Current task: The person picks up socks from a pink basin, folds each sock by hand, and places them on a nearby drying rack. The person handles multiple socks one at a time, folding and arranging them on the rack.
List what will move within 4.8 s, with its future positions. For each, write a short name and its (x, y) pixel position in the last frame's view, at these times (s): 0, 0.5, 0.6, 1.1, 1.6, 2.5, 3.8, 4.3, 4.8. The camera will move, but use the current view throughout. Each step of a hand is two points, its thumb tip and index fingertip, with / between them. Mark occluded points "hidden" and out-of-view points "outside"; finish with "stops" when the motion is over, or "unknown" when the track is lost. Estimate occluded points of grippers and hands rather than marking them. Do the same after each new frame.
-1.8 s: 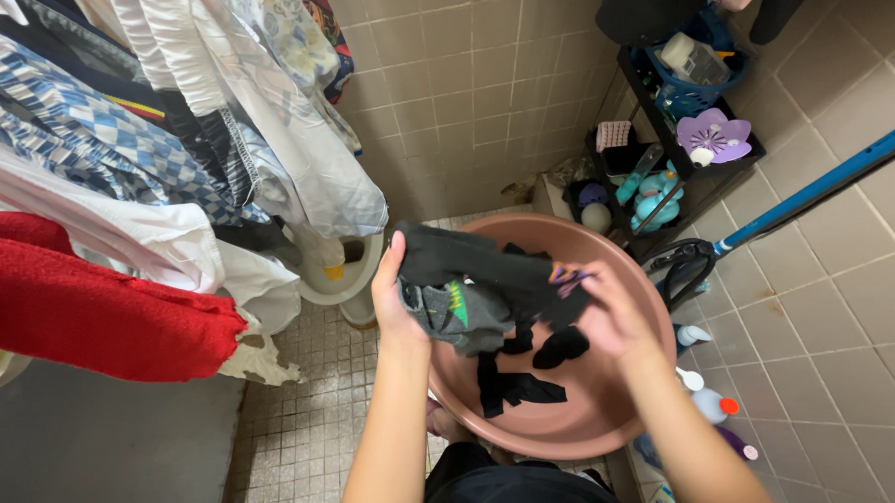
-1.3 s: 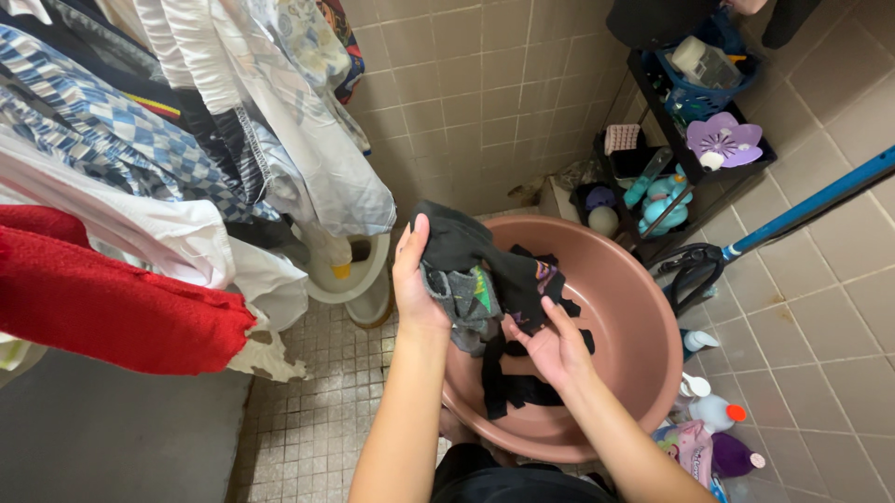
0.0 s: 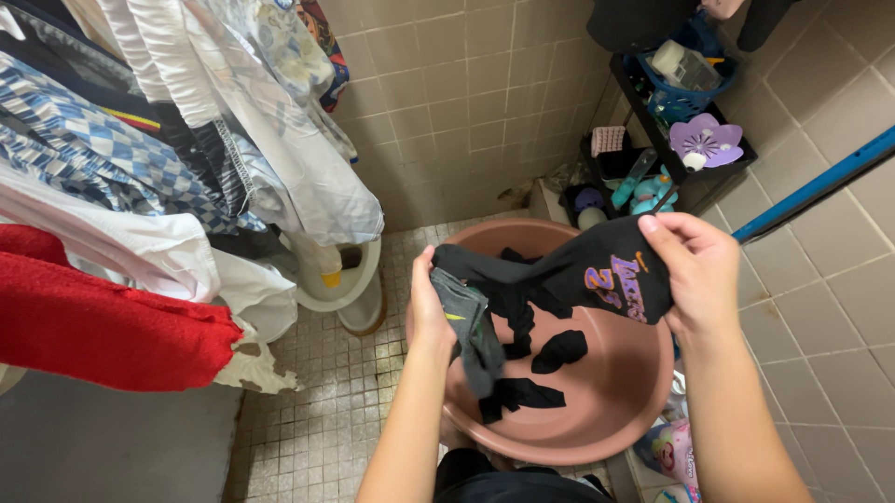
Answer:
gray Nike socks with green patch: (468, 328) (476, 321) (487, 321) (489, 315) (485, 317) (485, 305) (508, 307) (542, 281) (561, 234)
black Lakers 23 sock: (566, 272) (612, 274) (595, 286) (518, 290) (509, 297) (507, 303) (538, 283) (596, 245) (592, 247)
left hand: (427, 252)/(446, 258) (431, 266)/(444, 286) (434, 265)/(449, 284) (465, 262)/(481, 292) (428, 252)/(476, 286) (437, 263)/(466, 291) (484, 259)/(492, 256) (536, 347)/(536, 302) (518, 329)/(526, 293)
right hand: (649, 222)/(642, 222) (604, 274)/(599, 236) (583, 276)/(583, 245) (508, 301)/(512, 271) (499, 307)/(503, 292) (496, 326)/(502, 308) (524, 293)/(527, 279) (585, 215)/(577, 198) (642, 185)/(642, 164)

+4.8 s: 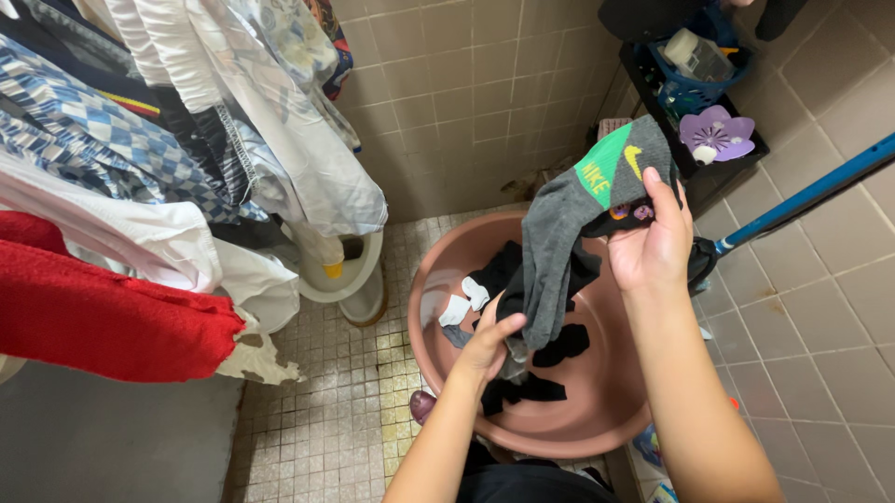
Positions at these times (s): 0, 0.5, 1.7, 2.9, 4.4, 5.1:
gray Nike socks with green patch: (566, 224) (572, 241) (556, 312) (528, 298) (475, 276) (459, 316)
black Lakers 23 sock: (598, 238) (593, 268) (508, 280) (539, 357) hidden hidden
left hand: (520, 320)/(529, 284) (508, 299)/(506, 271) (520, 306)/(519, 292) (523, 296)/(531, 280) (459, 274)/(464, 272) (437, 312)/(445, 312)
right hand: (653, 174)/(653, 153) (675, 212)/(663, 197) (568, 284)/(571, 283) (540, 274)/(549, 267) (549, 341)/(546, 330) (534, 314)/(533, 311)

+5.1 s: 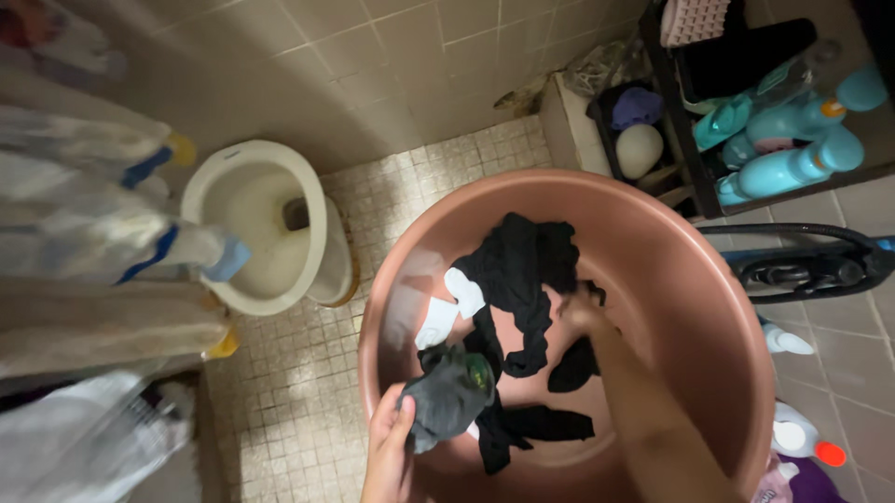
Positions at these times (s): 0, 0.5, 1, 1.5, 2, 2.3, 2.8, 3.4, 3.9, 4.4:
gray Nike socks with green patch: (447, 395) (455, 390) (443, 410) (450, 411) outside outside outside outside outside outside
black Lakers 23 sock: (552, 254) (552, 254) (551, 269) (565, 292) (540, 416) (563, 448) (516, 474) (533, 471) (525, 463) (522, 451)
plain black sock: (585, 293) (580, 398) stops
left hand: (410, 399)/(426, 386) (420, 395)/(437, 394) (404, 404)/(424, 400) (445, 401)/(431, 424) (531, 466)/(530, 435) outside outside/(470, 502) outside outside outside
right hand: (554, 310)/(552, 302) (546, 374)/(540, 382) (531, 287)/(538, 279) (588, 310)/(595, 292) (562, 491)/(554, 459) (589, 472)/(593, 462) outside outside (555, 492)/(558, 467) (556, 497)/(557, 483)

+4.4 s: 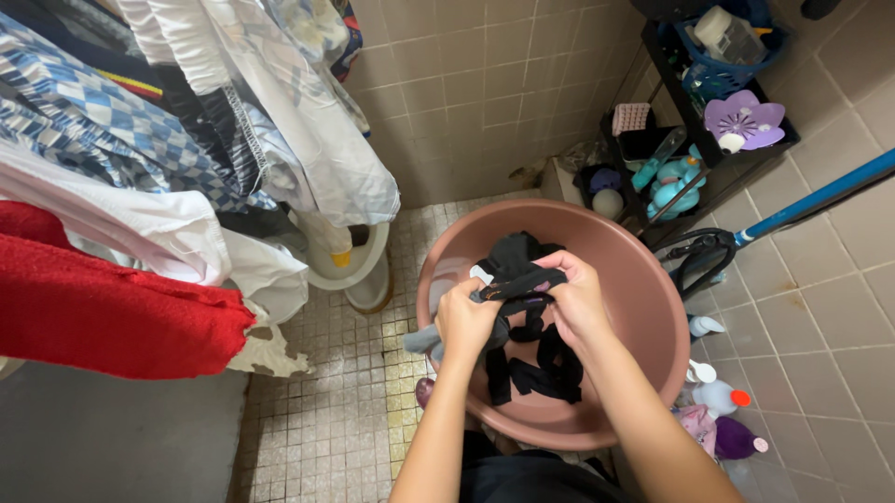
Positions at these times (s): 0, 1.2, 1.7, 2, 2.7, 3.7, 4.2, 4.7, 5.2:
gray Nike socks with green patch: (461, 335) (503, 367) (511, 360) (493, 345) (486, 318) (506, 341) (508, 322) (508, 343) (514, 353)
black Lakers 23 sock: (520, 284) (535, 306) (498, 282) (507, 285) (536, 270) (541, 278) (540, 272) (534, 288) (542, 256)
left hand: (502, 290)/(489, 298) (527, 342)/(541, 319) (502, 302)/(504, 273) (512, 297)/(510, 273) (544, 281)/(533, 272) (526, 265)/(525, 288) (540, 284)/(530, 287) (535, 298)/(533, 291) (483, 277)/(490, 271)
right hand: (537, 281)/(537, 266) (514, 259)/(509, 249) (514, 288)/(504, 252) (538, 296)/(532, 265) (552, 274)/(550, 264) (570, 282)/(570, 274) (558, 295)/(557, 266) (552, 304)/(552, 285) (604, 259)/(613, 247)

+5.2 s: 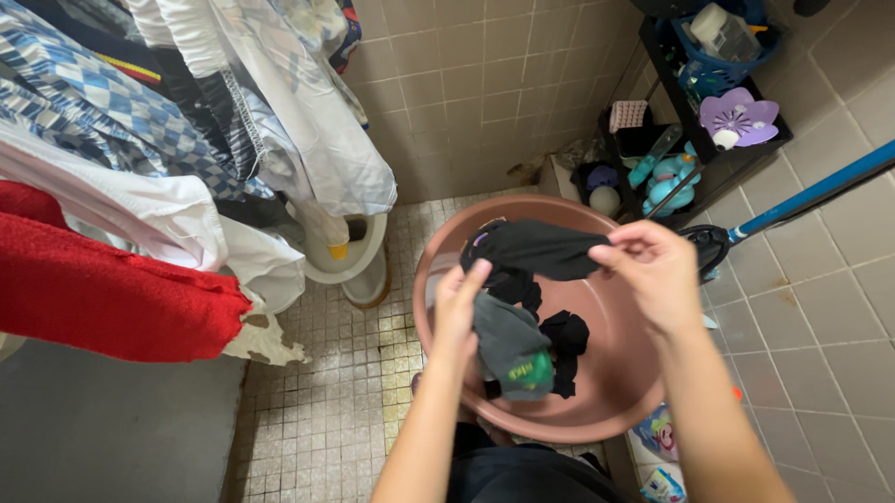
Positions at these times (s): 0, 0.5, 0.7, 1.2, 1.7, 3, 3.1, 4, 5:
gray Nike socks with green patch: (510, 347) (457, 313) (477, 327) (499, 305) (463, 315) (471, 318) (459, 311) (457, 294) (465, 320)
black Lakers 23 sock: (538, 249) (614, 258) (621, 257) (527, 277) (559, 292) (537, 264) (542, 270) (508, 261) (555, 257)
left hand: (480, 270)/(487, 264) (449, 256)/(456, 264) (444, 252)/(456, 264) (516, 259)/(526, 271) (549, 277)/(532, 260) (487, 248)/(471, 253) (469, 237)/(460, 240) (475, 226)/(480, 230) (469, 246)/(469, 251)
right hand: (600, 253)/(609, 240) (791, 212)/(806, 195) (804, 220)/(850, 206) (556, 297)/(555, 262) (564, 255)/(548, 251) (603, 274)/(590, 272) (610, 267)/(596, 265) (594, 272)/(585, 252) (605, 224)/(611, 224)

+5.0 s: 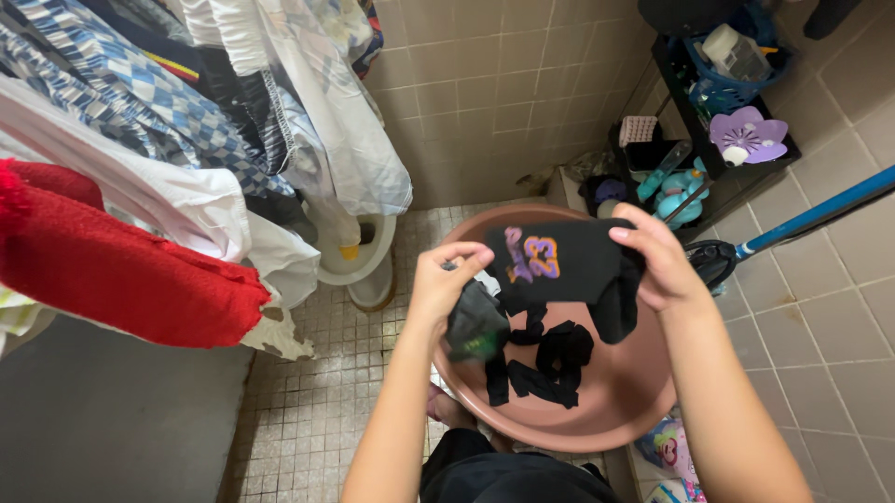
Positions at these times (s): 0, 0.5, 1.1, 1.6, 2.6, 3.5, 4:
gray Nike socks with green patch: (475, 324) (481, 316) (518, 305) (487, 291) (488, 338) (542, 299) (550, 280)
black Lakers 23 sock: (566, 265) (503, 302) (546, 319) (586, 221) (599, 270) (554, 348) (552, 321)
left hand: (482, 251)/(481, 257) (442, 245)/(471, 251) (544, 289)/(534, 259) (482, 260)/(480, 244) (484, 279)/(496, 269) (557, 326)/(552, 282) (537, 287)/(528, 272)
right hand: (617, 234)/(623, 235) (517, 359)/(529, 342) (559, 260)/(556, 257) (648, 209)/(614, 186) (698, 254)/(673, 229) (572, 313)/(551, 282) (573, 301)/(571, 274)

